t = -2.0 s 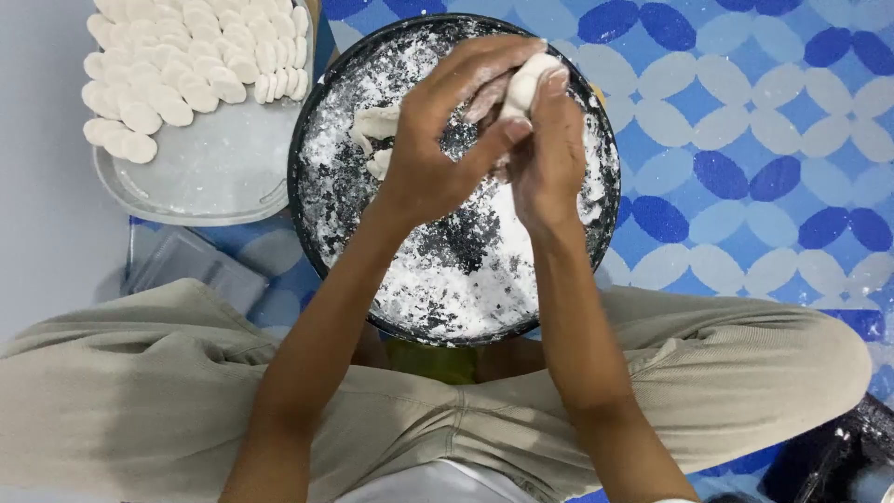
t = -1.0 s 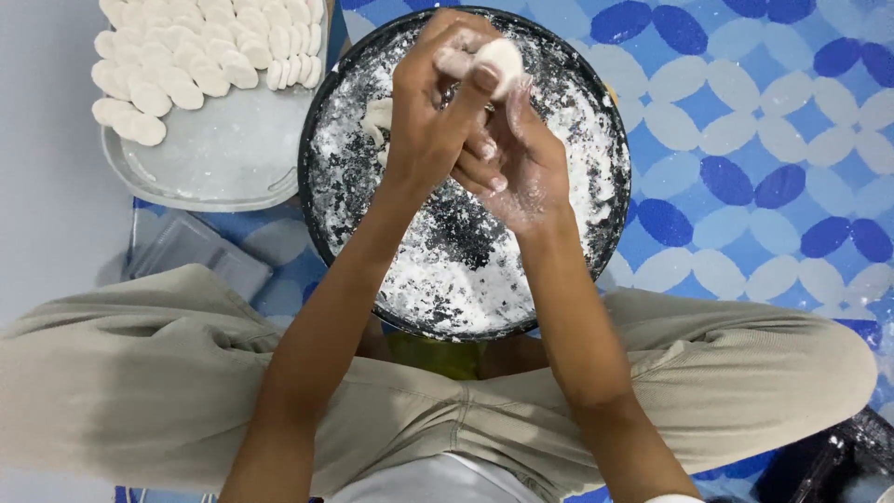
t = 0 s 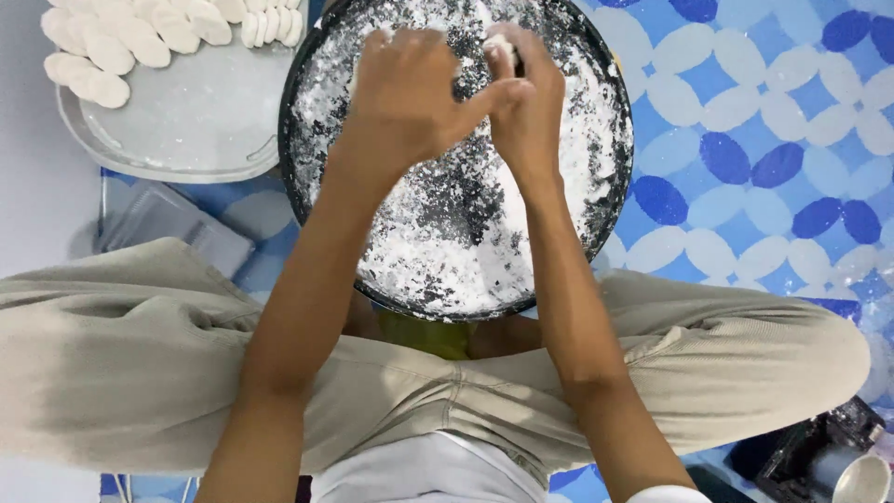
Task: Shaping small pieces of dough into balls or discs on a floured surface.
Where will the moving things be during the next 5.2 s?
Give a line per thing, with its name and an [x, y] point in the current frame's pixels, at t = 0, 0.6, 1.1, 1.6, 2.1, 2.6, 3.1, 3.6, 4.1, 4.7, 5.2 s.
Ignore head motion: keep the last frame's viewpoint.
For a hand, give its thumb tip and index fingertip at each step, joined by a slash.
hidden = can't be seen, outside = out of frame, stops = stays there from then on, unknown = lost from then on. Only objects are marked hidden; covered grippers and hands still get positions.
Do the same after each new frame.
small white dough piece: [499, 52] [471, 158] [460, 197] [457, 186] [456, 187] [454, 185] [448, 184] [449, 182] [449, 185] [452, 187] [457, 185]
left hand: [531, 86]/[438, 102] [440, 196]/[427, 159] [439, 226]/[443, 190] [451, 234]/[450, 162] [464, 246]/[442, 161] [480, 265]/[459, 194] [490, 265]/[456, 199] [475, 262]/[456, 196] [490, 258]/[455, 192] [489, 265]/[461, 194] [494, 257]/[458, 186]
right hand: [498, 47]/[487, 37] [476, 174]/[475, 142] [459, 211]/[472, 191] [455, 201]/[465, 203] [450, 184]/[514, 93] [442, 185]/[521, 95] [452, 196]/[511, 105] [448, 189]/[515, 105] [462, 178]/[520, 126] [495, 159]/[527, 117] [500, 172]/[495, 131]

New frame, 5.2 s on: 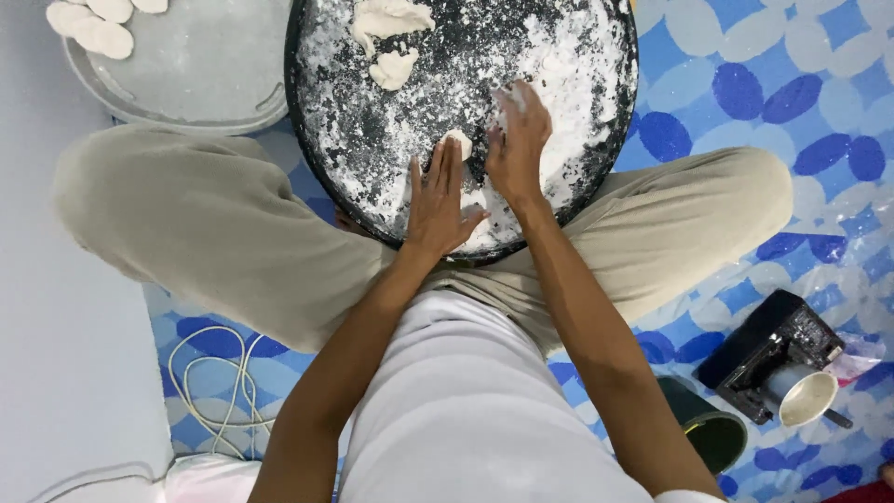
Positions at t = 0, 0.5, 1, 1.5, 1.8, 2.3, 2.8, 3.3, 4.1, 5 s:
small white dough piece: [457, 144] [448, 149] [441, 151] [449, 151] [447, 148] [439, 141] [399, 140] [414, 155] hidden hidden
left hand: [491, 211]/[458, 146] [425, 160]/[417, 126] [443, 197]/[426, 126] [445, 197]/[432, 136] [444, 182]/[426, 119] [438, 160]/[427, 104] [373, 107]/[400, 86] [394, 108]/[436, 95] [424, 95]/[418, 49] [461, 119]/[440, 63]
right hand: [498, 130]/[494, 90] [455, 143]/[447, 125] [450, 155]/[441, 133] [446, 156]/[452, 127] [441, 147]/[455, 142] [433, 156]/[438, 131] [422, 179]/[411, 149] [470, 155]/[483, 115] [515, 170]/[511, 55] [535, 128]/[543, 43]

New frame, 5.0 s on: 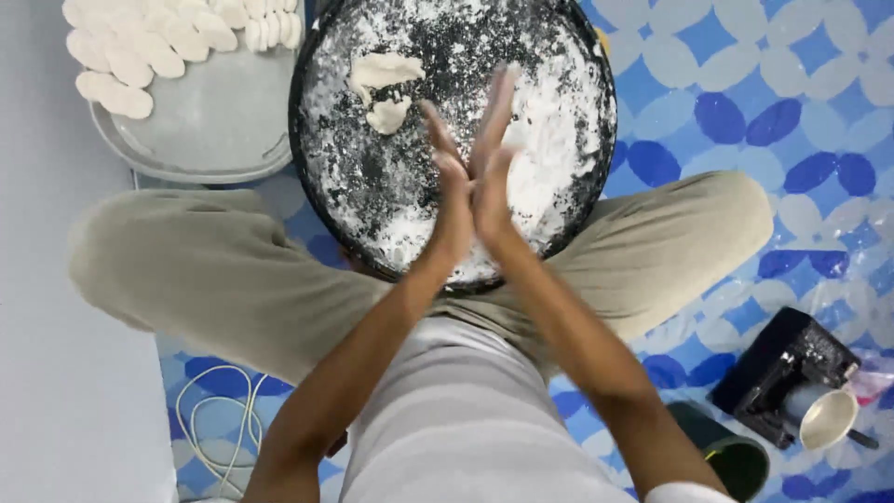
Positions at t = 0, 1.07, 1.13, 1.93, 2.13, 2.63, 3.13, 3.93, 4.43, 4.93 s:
small white dough piece: hidden [478, 173] [494, 178] [493, 175] [489, 186] [481, 168] [461, 178] [428, 179] [462, 187] [443, 175]
left hand: [447, 147]/[428, 98] [414, 156]/[421, 68] [443, 185]/[435, 91] [507, 193]/[441, 109] [525, 196]/[493, 129] [464, 150]/[434, 81] [459, 170]/[451, 103] [419, 158]/[436, 136] [481, 204]/[482, 185] [468, 189]/[464, 167]
right hand: [513, 153]/[519, 77] [558, 142]/[530, 34] [569, 130]/[547, 27] [571, 96]/[569, 4] [575, 101]/[563, 18] [551, 113]/[517, 18] [529, 155]/[514, 76] [483, 190]/[443, 195] [495, 183]/[469, 223] [479, 177]/[473, 202]

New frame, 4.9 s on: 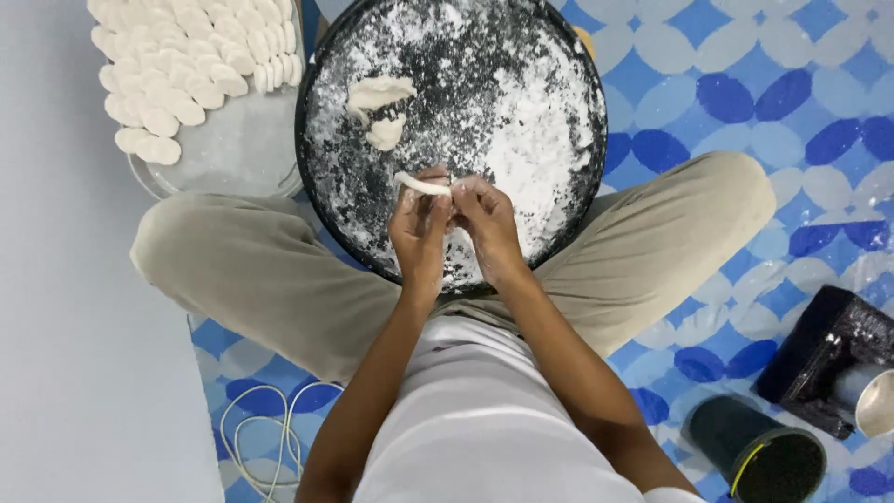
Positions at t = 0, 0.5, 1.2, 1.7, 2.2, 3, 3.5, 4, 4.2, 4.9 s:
small white dough piece: [426, 186] [430, 180] [427, 181] [422, 185] [454, 192] [457, 225] [467, 242] [446, 240] [445, 238] [436, 240]
left hand: [448, 195]/[443, 176] [432, 186]/[432, 178] [425, 184]/[422, 179] [396, 178]/[396, 175] [401, 200]/[404, 191] [440, 222]/[440, 258] [460, 227]/[451, 264] [441, 253]/[431, 244] [437, 249]/[440, 241] [427, 246]/[424, 257]
right hand: [461, 184]/[459, 207] [478, 182]/[473, 193] [475, 183]/[477, 187] [493, 181]/[488, 180] [527, 177]/[527, 175] [473, 229]/[475, 218] [461, 242]/[449, 227] [449, 242]/[448, 221] [449, 237]/[450, 222] [425, 248]/[451, 262]

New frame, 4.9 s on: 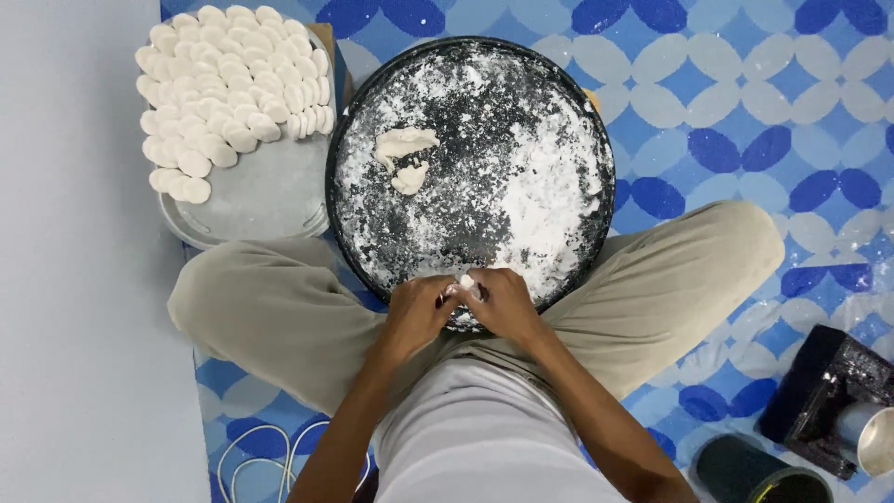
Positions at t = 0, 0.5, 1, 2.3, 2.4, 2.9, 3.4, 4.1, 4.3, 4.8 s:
small white dough piece: [467, 282] [476, 313] [486, 273] [494, 266] [493, 265] [474, 281] [466, 279] [457, 282] [470, 271] [538, 225]
left hand: [458, 288]/[455, 298] [464, 302]/[461, 296] [475, 279]/[475, 273] [484, 275]/[479, 257] [487, 274]/[480, 248] [475, 273]/[480, 277] [457, 285]/[472, 292] [454, 267]/[460, 296] [487, 265]/[500, 288] [474, 261]/[483, 261]
right hand: [456, 289]/[480, 303] [469, 301]/[482, 327] [500, 271]/[494, 257] [508, 269]/[505, 233] [506, 268]/[504, 231] [475, 297]/[465, 247] [466, 293]/[451, 265] [456, 292]/[442, 256] [474, 280]/[459, 260] [539, 222]/[565, 178]

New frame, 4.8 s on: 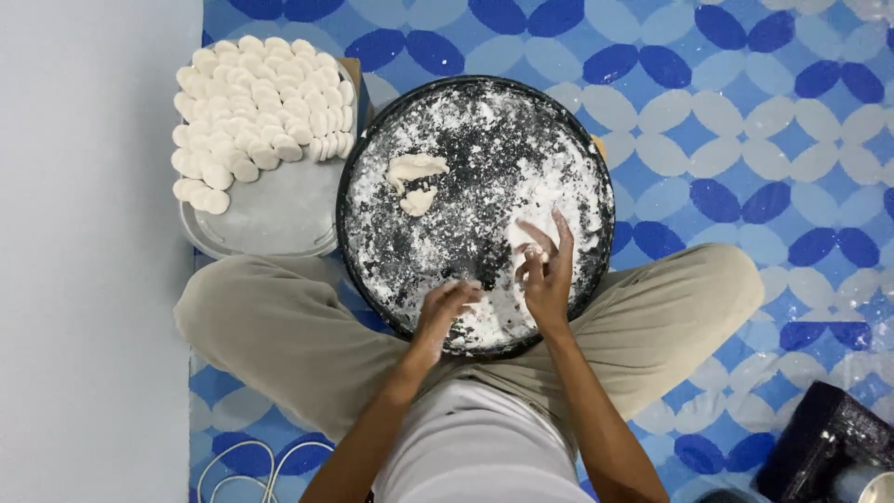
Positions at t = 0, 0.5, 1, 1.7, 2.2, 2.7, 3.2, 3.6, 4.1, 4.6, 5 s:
small white dough piece: [531, 253] hidden hidden [521, 270] [500, 273] [508, 273] [500, 236] [518, 252] [528, 247] [534, 244] [514, 248]
left hand: [468, 283]/[477, 285] [452, 284]/[460, 281] [449, 285]/[457, 283] [458, 287]/[459, 281] [466, 283]/[472, 276] [451, 272]/[458, 263] [392, 229]/[398, 226] [400, 231]/[404, 221] [404, 232]/[407, 223] [408, 235]/[413, 227] [459, 261]/[464, 251]
right hand: [532, 251]/[558, 211] [511, 272]/[499, 265] [503, 273]/[483, 272] [540, 257]/[516, 261] [507, 266]/[494, 244] [515, 256]/[506, 236] [497, 258]/[502, 223] [535, 237]/[514, 240] [543, 242]/[522, 238] [537, 239]/[521, 249] [525, 237]/[518, 203]

